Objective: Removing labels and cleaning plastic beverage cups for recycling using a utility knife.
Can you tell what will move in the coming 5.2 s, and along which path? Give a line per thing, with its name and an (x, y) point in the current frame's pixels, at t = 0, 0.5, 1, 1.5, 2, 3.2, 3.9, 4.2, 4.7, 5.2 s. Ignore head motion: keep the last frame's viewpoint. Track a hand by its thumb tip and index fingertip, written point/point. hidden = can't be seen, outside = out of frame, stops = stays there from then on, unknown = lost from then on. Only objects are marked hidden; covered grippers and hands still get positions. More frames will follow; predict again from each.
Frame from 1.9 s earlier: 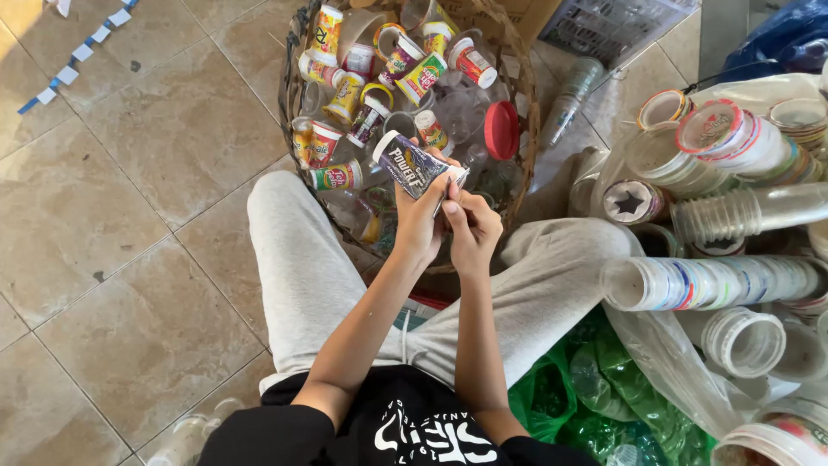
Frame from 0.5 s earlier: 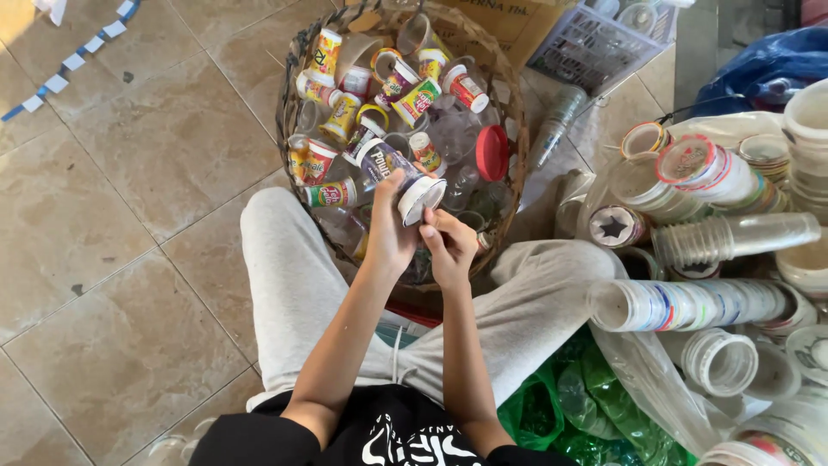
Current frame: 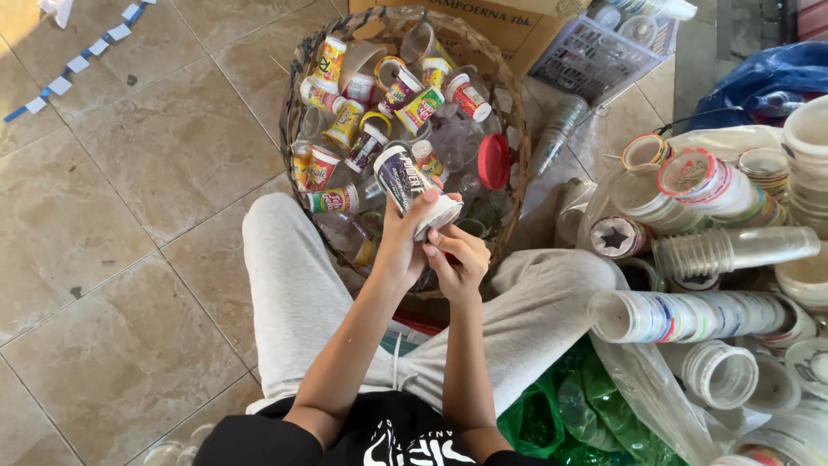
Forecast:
purple Power F plastic cup: (413, 188) (401, 193) (401, 196) (414, 198) (412, 192) (410, 195) (405, 195) (408, 193) (418, 198) (370, 188)
left hand: (429, 195)/(428, 183) (432, 199)/(405, 185) (427, 200)/(405, 189) (445, 204)/(424, 194) (444, 199)/(434, 190) (441, 203)/(436, 195) (434, 198)/(431, 190) (438, 199)/(440, 193) (451, 206)/(438, 196) (395, 182)/(381, 173)
right hand: (425, 243)/(434, 234) (422, 232)/(430, 219) (421, 238)/(425, 232) (442, 232)/(445, 223) (441, 227)/(443, 219) (437, 229)/(441, 221) (442, 220)/(439, 216) (443, 219)/(440, 214) (462, 221)/(454, 219) (449, 225)/(441, 221)

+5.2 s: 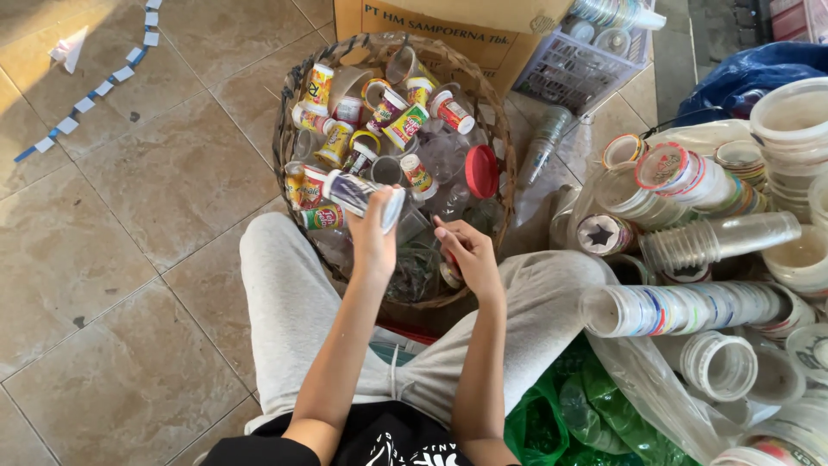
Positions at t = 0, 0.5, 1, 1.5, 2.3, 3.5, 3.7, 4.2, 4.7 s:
purple Power F plastic cup: (361, 198) (376, 192) (406, 200) (396, 197) (385, 212) (393, 205) (397, 213) (381, 216) (388, 222)
red utility knife: (441, 234) (442, 237) (449, 256) (455, 255) (452, 261) (449, 259) (453, 262) (455, 266) (467, 253)
left hand: (385, 191)/(371, 183) (379, 185)/(390, 181) (420, 207)/(429, 197) (428, 211)/(407, 186) (425, 225)/(378, 173) (423, 221)/(395, 171) (427, 227)/(397, 178) (424, 225)/(370, 178) (433, 232)/(383, 185)
right hand: (440, 231)/(433, 228) (442, 228)/(440, 208) (438, 251)/(450, 205) (454, 249)/(450, 214) (452, 266)/(457, 226) (441, 267)/(454, 234) (445, 267)/(452, 248) (438, 262)/(445, 245) (463, 255)/(465, 236)

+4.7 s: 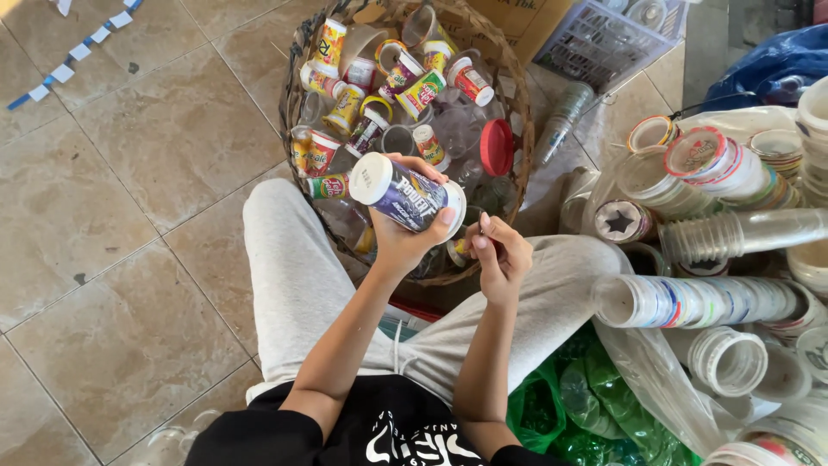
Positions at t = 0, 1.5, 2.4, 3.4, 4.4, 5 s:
purple Power F plastic cup: (405, 195) (367, 173) (406, 185) (430, 181) (443, 174) (443, 175)
left hand: (451, 209)/(403, 156) (410, 183)/(355, 134) (450, 213)/(379, 137) (456, 219)/(425, 147) (454, 195)/(443, 159) (455, 193)/(441, 156)
right hand: (478, 235)/(483, 215) (482, 217)/(478, 198) (469, 238)/(479, 208) (469, 240)/(489, 206) (478, 234)/(487, 205) (477, 230)/(491, 196)

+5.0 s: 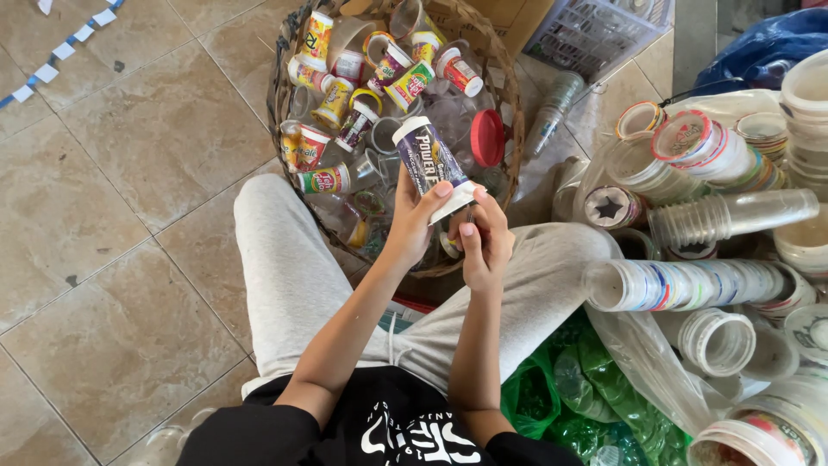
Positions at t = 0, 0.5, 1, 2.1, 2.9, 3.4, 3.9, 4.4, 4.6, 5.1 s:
purple Power F plastic cup: (432, 167) (435, 181) (439, 187) (440, 188) (439, 196) (444, 198) (439, 198) (440, 178) (426, 178) (428, 189)
red utility knife: (472, 220) (473, 236) (477, 240) (481, 240) (486, 243) (488, 245) (487, 241) (484, 238) (482, 238) hidden
left hand: (445, 185)/(430, 149) (446, 199)/(429, 156) (458, 211)/(435, 161) (453, 206)/(439, 172) (462, 217)/(437, 174) (461, 218)/(439, 177) (459, 217)/(437, 175) (447, 196)/(446, 157) (420, 188)/(437, 152) (459, 200)/(440, 168)
right hand: (468, 222)/(481, 187) (469, 238)/(490, 200) (478, 243)/(494, 211) (480, 246)/(499, 207) (480, 245)/(501, 213) (489, 251)/(503, 217) (479, 245)/(500, 210) (475, 241)/(506, 211) (473, 241)/(488, 218) (445, 234)/(452, 226)

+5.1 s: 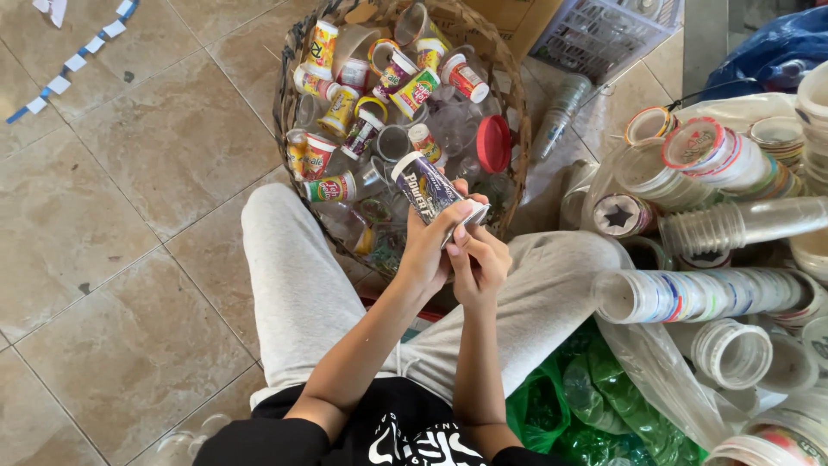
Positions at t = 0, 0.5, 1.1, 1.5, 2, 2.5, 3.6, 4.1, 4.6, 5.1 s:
purple Power F plastic cup: (433, 194) (430, 193) (440, 194) (419, 183) (426, 195) (424, 196) (425, 192) (418, 190) (404, 193) (403, 190)
red utility knife: hidden hidden (485, 229) (473, 252) (478, 250) (483, 252) (481, 244) (502, 250) (495, 246) (487, 227)
left hand: (464, 206)/(445, 173) (459, 203)/(437, 173) (463, 204)/(449, 165) (411, 171)/(430, 156) (417, 169)/(433, 170) (413, 168)/(433, 174) (419, 163)/(432, 176) (408, 160)/(421, 167) (394, 160)/(407, 170) (395, 162)/(412, 170)
right hand: (450, 239)/(457, 232) (454, 239)/(461, 233) (481, 227)/(486, 218) (447, 243)/(454, 232) (446, 234)/(451, 220) (451, 241)/(454, 227) (436, 223)/(444, 211) (443, 224)/(447, 211) (433, 232)/(436, 219) (467, 224)/(486, 199)

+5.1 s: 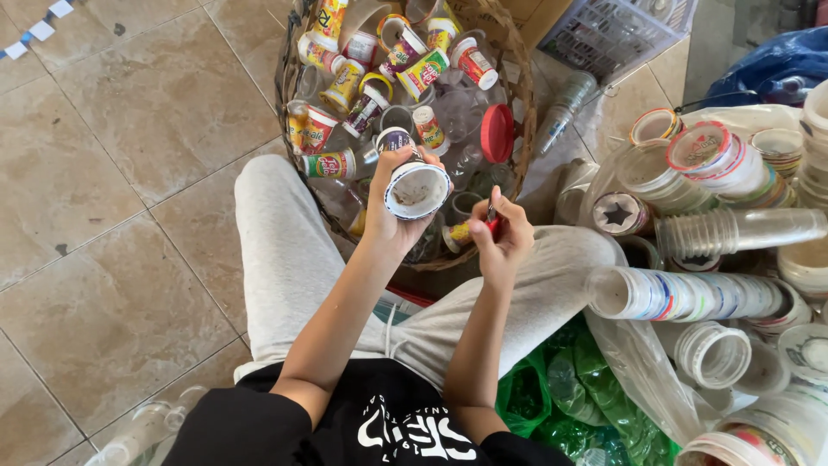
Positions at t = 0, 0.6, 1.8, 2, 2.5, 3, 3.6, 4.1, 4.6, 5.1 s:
purple Power F plastic cup: (410, 177) (415, 167) (427, 171) (422, 172) (409, 171) (411, 168) (416, 171) stops
red utility knife: (492, 221) (488, 223) (492, 228) (490, 229) (497, 234) (496, 226) (476, 231) stops
left hand: (404, 148)/(421, 157) (429, 168)/(444, 167) (439, 176)/(442, 145) (429, 172)/(437, 146) (404, 165)/(421, 141) (408, 164)/(425, 140) (411, 163)/(421, 138) stops
right hand: (472, 218)/(493, 193) (458, 204)/(492, 178) (473, 207)/(502, 191) (472, 212)/(502, 197) (484, 215)/(509, 203) (473, 210)/(507, 190) (453, 224)/(458, 202) (467, 219)/(476, 190) (465, 219)/(471, 194) (462, 219)/(470, 195)

